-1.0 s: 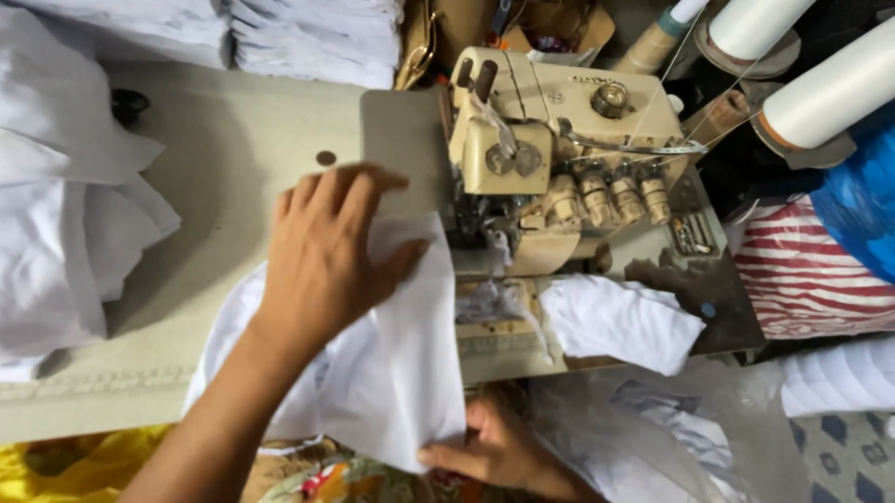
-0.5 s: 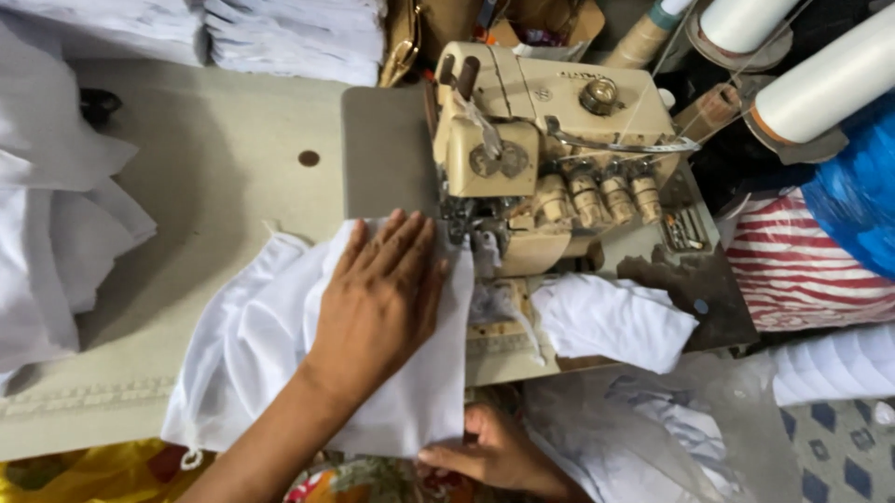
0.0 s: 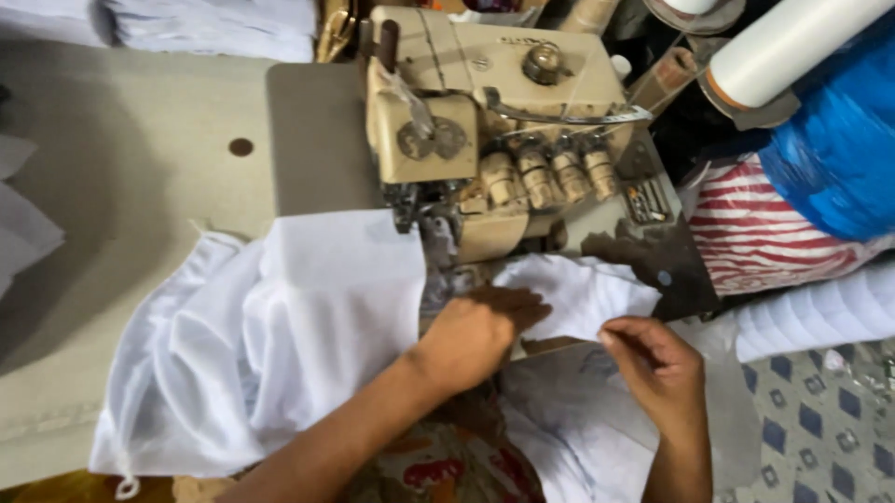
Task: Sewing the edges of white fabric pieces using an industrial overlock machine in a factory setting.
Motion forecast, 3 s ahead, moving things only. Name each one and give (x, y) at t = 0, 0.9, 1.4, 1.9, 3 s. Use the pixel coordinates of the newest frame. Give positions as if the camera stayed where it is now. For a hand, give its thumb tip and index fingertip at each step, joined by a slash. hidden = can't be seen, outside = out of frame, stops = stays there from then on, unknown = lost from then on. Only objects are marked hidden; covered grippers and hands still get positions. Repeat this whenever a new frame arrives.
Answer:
small white fabric piece: (576, 296) (587, 295) (587, 295) (606, 283) (591, 299)
left hand: (508, 330)/(529, 315) (511, 308)/(541, 292) (510, 301)/(520, 304) (557, 267)/(595, 230) (543, 300)/(537, 291)
right hand: (606, 336)/(610, 326) (582, 334)/(598, 315) (581, 334)/(600, 314) (667, 285)/(668, 265) (645, 325)/(648, 337)

